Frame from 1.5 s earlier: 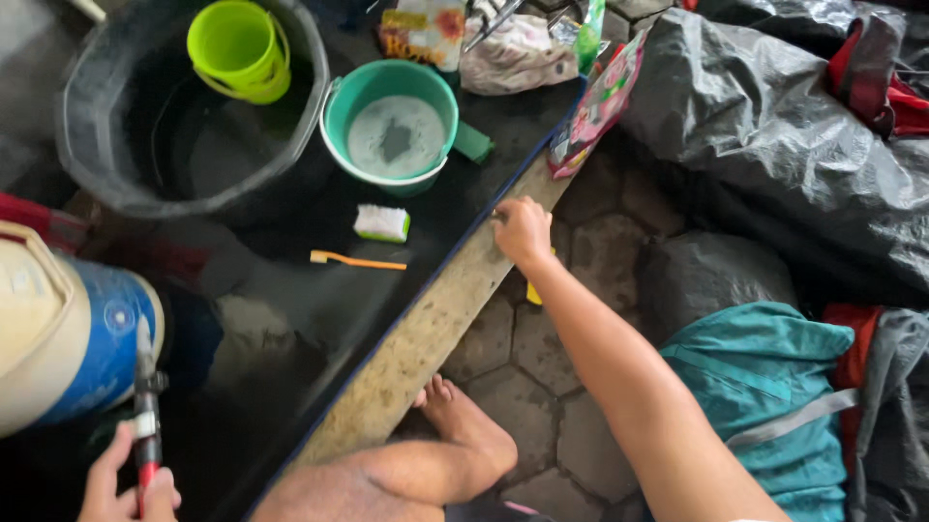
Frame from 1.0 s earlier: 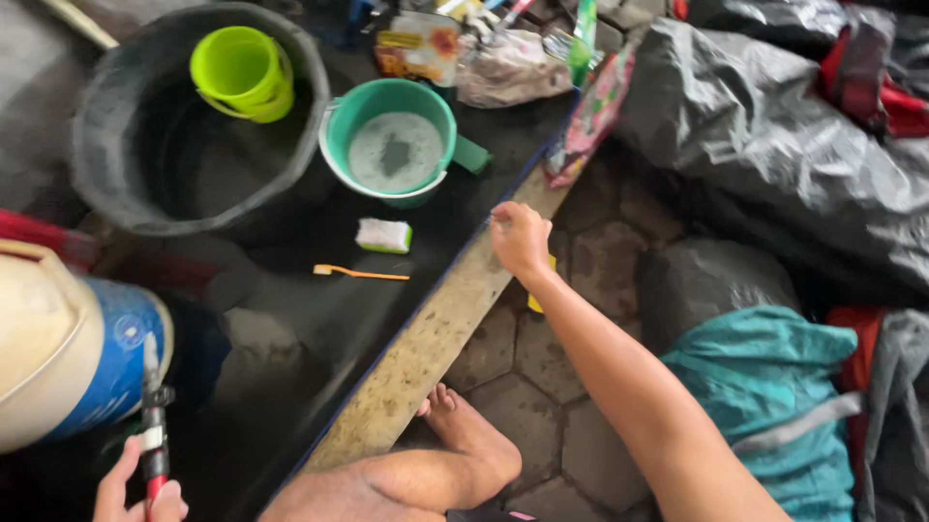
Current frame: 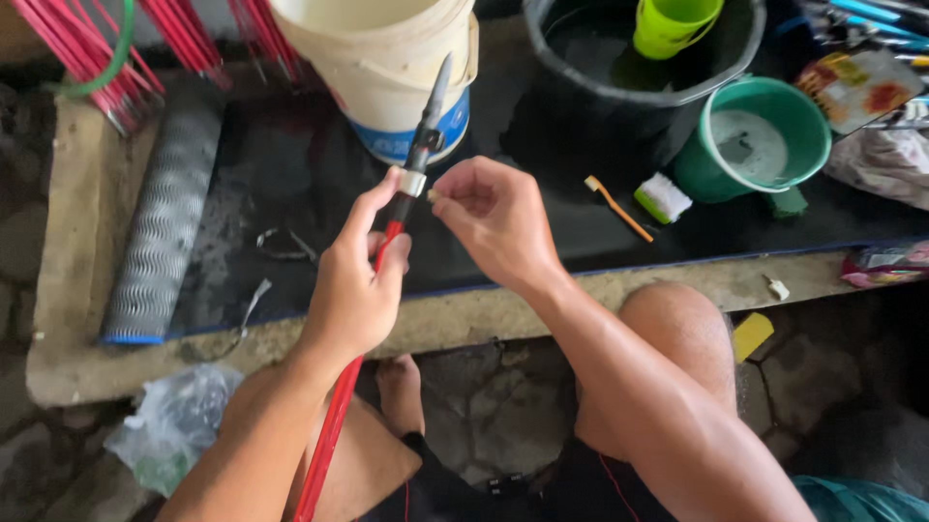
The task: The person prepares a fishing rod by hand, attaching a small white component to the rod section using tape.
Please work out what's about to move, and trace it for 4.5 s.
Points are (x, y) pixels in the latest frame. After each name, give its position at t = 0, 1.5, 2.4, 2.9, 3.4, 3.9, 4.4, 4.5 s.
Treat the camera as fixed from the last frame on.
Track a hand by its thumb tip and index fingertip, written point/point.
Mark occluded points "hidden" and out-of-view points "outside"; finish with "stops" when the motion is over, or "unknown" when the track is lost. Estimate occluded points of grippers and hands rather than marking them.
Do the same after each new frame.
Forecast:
red telescopic pole: (380, 261) (397, 274) stops
left hand: (400, 241)/(398, 177) (420, 235)/(418, 167) (420, 238)/(419, 174) (422, 240)/(418, 173) (420, 239)/(416, 173) (423, 235)/(418, 170) (422, 241)/(416, 180) (422, 241)/(418, 179)
right hand: (439, 205)/(432, 192) (454, 187)/(436, 204) (443, 195)/(440, 201) (444, 194)/(427, 217) (443, 197)/(439, 196) (430, 205)/(437, 199) (451, 184)/(439, 211) (448, 192)/(439, 207)

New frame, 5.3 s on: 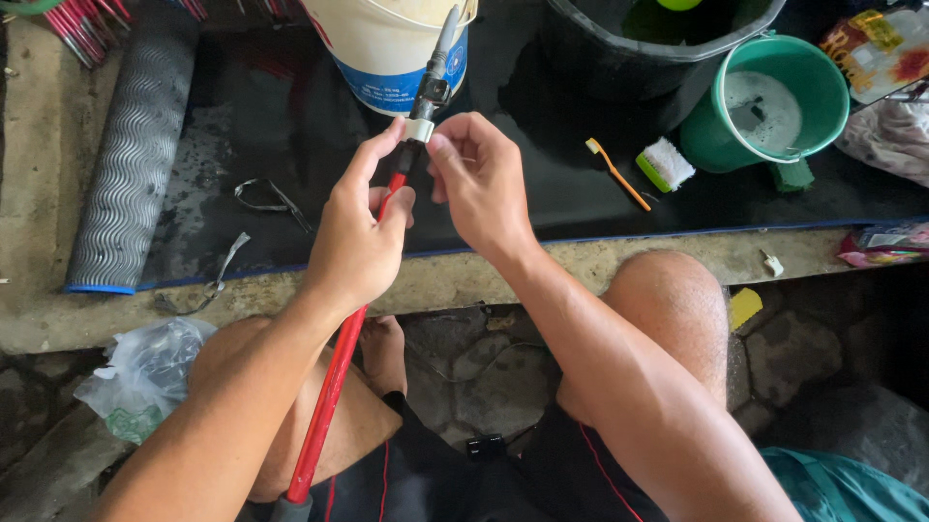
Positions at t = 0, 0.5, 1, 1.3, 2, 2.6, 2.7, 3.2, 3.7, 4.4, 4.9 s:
red telescopic pole: (382, 220) (386, 225) (387, 226) (387, 228) (382, 232) (383, 235) (383, 234) (387, 237) (389, 242) (398, 243) (398, 243)
left hand: (409, 184)/(408, 110) (412, 184)/(410, 111) (414, 186)/(412, 114) (415, 188)/(413, 116) (415, 193)/(414, 120) (416, 198)/(415, 126) (415, 198)/(414, 127) (422, 204)/(422, 130) (422, 202)/(425, 128) (429, 209)/(433, 135) (428, 209)/(426, 129)
right hand: (438, 135)/(426, 152) (448, 127)/(430, 168) (446, 128)/(431, 166) (446, 125)/(433, 167) (451, 132)/(435, 167) (450, 139)/(440, 167) (446, 141)/(435, 168) (451, 149)/(444, 165) (455, 150)/(450, 162) (449, 158)/(456, 172) (449, 159)/(448, 176)

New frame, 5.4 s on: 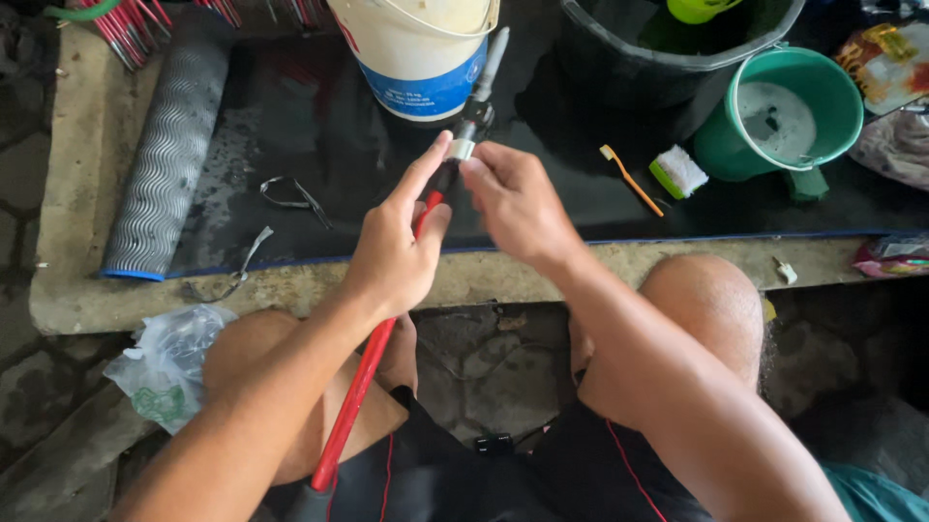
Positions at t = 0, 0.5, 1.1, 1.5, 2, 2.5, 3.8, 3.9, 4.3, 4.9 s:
red telescopic pole: (418, 232) (412, 236) (417, 242) (413, 252) (424, 240) (437, 225) (493, 174) (496, 171) (499, 231) (436, 259)
small white clamp lever: (787, 271) (787, 271) (787, 271) (787, 271) (787, 271) (787, 271) (793, 280) (806, 274) (846, 101) (526, 88)
left hand: (447, 208)/(453, 126) (442, 215)/(451, 133) (438, 221)/(434, 142) (433, 227)/(429, 147) (448, 222)/(456, 145) (499, 126)/(496, 124) unknown
right hand: (470, 165)/(466, 187) (480, 179)/(482, 145) (460, 177)/(469, 182) (463, 178)/(468, 198) (489, 171)/(481, 149) (488, 172)/(502, 138) (781, 284)/(786, 285) (789, 277)/(794, 279) (784, 126)/(807, 95) (517, 111)/(515, 111)

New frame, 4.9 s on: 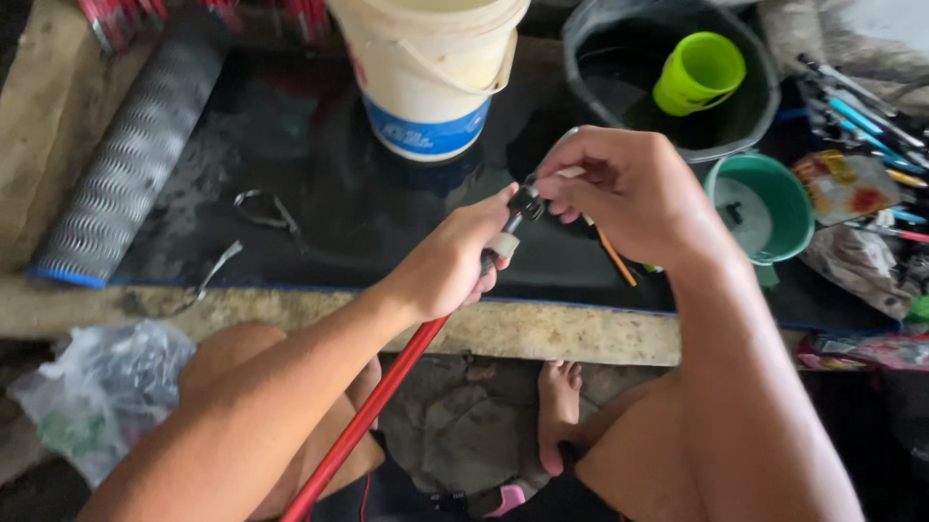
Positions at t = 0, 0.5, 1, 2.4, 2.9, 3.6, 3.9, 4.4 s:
red telescopic pole: (440, 316) (428, 326) (422, 324) (405, 312) stops
small white clamp lever: (570, 173) (533, 190) (517, 210) (484, 201) (488, 206) (476, 209) (479, 212) (487, 208)
left hand: (504, 203)/(538, 199) (493, 200)/(513, 175) (504, 195)/(518, 222) (475, 170)/(493, 204) (484, 186)/(488, 200) (464, 182)/(473, 201) (463, 183)/(473, 205) (475, 193)/(484, 204)
right hand: (548, 185)/(546, 185) (532, 195)/(519, 194) (526, 207)/(500, 205) (501, 213)/(496, 207) (489, 211)/(487, 209) (484, 220)/(479, 216) (483, 219)/(477, 215) (482, 213)/(475, 209)

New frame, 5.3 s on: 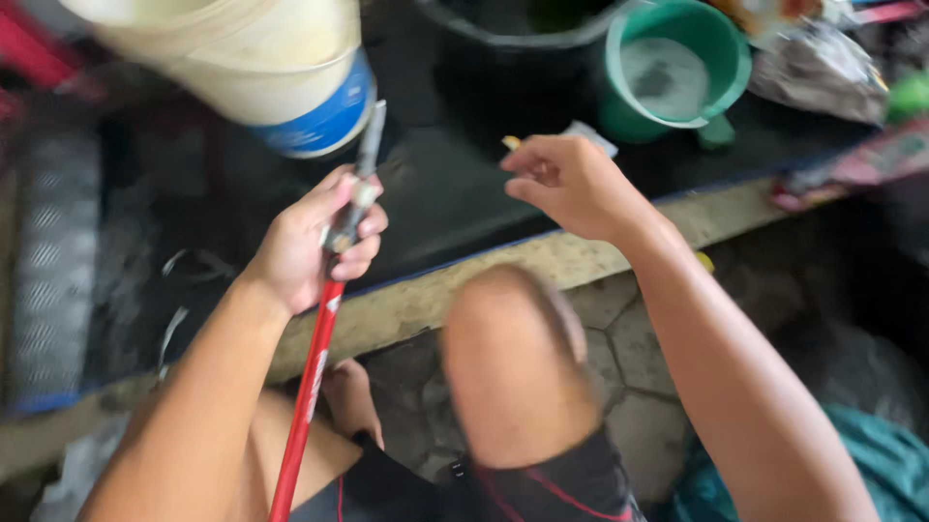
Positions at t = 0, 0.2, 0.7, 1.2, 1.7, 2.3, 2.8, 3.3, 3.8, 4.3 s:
red telescopic pole: (327, 312) (355, 295) (400, 263) (381, 225) (361, 228) (353, 227) (352, 233) (338, 300) (236, 345) (242, 353)
small white clamp lever: (363, 193) (390, 185) (425, 190) (390, 201) (366, 209) (358, 209) (360, 207) (360, 191) (235, 193) (251, 202)
tiny metal nut: hidden hidden hidden hidden hidden hidden hidden (569, 95) (429, 146) (279, 201)
left hand: (351, 180)/(373, 185) (384, 171)/(405, 179) (420, 178)/(437, 191) (387, 188)/(407, 205) (362, 196)/(383, 209) (353, 197)/(373, 209) (356, 193)/(377, 209) (345, 180)/(378, 192) (204, 178)/(258, 173) (219, 192)/(263, 183)
right hand: (514, 192)/(512, 171) (631, 211)/(632, 199) (686, 206)/(703, 196) (686, 200)/(698, 195) (690, 198)/(693, 196) (684, 194)/(691, 192) (702, 197)/(704, 199) (562, 110)/(578, 101) (266, 173)/(252, 153) (289, 211)/(292, 191)

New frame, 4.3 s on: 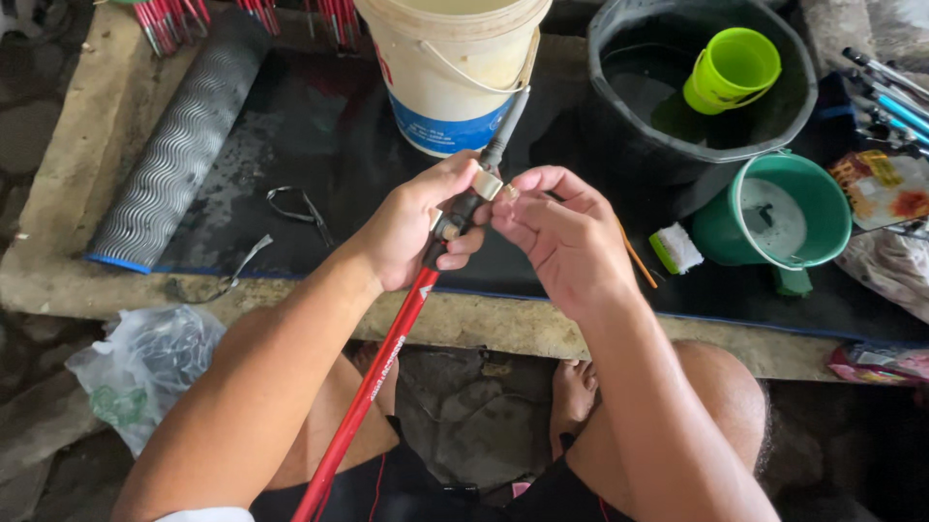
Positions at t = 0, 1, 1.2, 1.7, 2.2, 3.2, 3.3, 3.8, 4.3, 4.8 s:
red telescopic pole: (415, 297) (426, 297) (422, 299) (425, 300) (428, 301) (429, 311) (429, 311) (430, 315) (430, 318) (436, 322)
small white clamp lever: (486, 184) (493, 190) (492, 190) (493, 190) (496, 194) (501, 209) (504, 210) (509, 208) (508, 210) (515, 220)
left hand: (474, 167)/(498, 174) (485, 173)/(510, 171) (485, 173)/(506, 171) (482, 175)/(505, 182) (488, 179)/(506, 193) (494, 194)/(503, 210) (495, 194)/(503, 210) (495, 192)/(498, 215) (501, 194)/(515, 216) (513, 206)/(530, 224)
right hand: (513, 204)/(520, 190) (499, 212)/(508, 194) (496, 205)/(504, 190) (506, 207)/(499, 198) (504, 216)/(509, 203) (499, 226)/(511, 217) (504, 229)/(514, 217) (506, 230)/(521, 226) (518, 226)/(515, 218) (532, 218)/(517, 245)

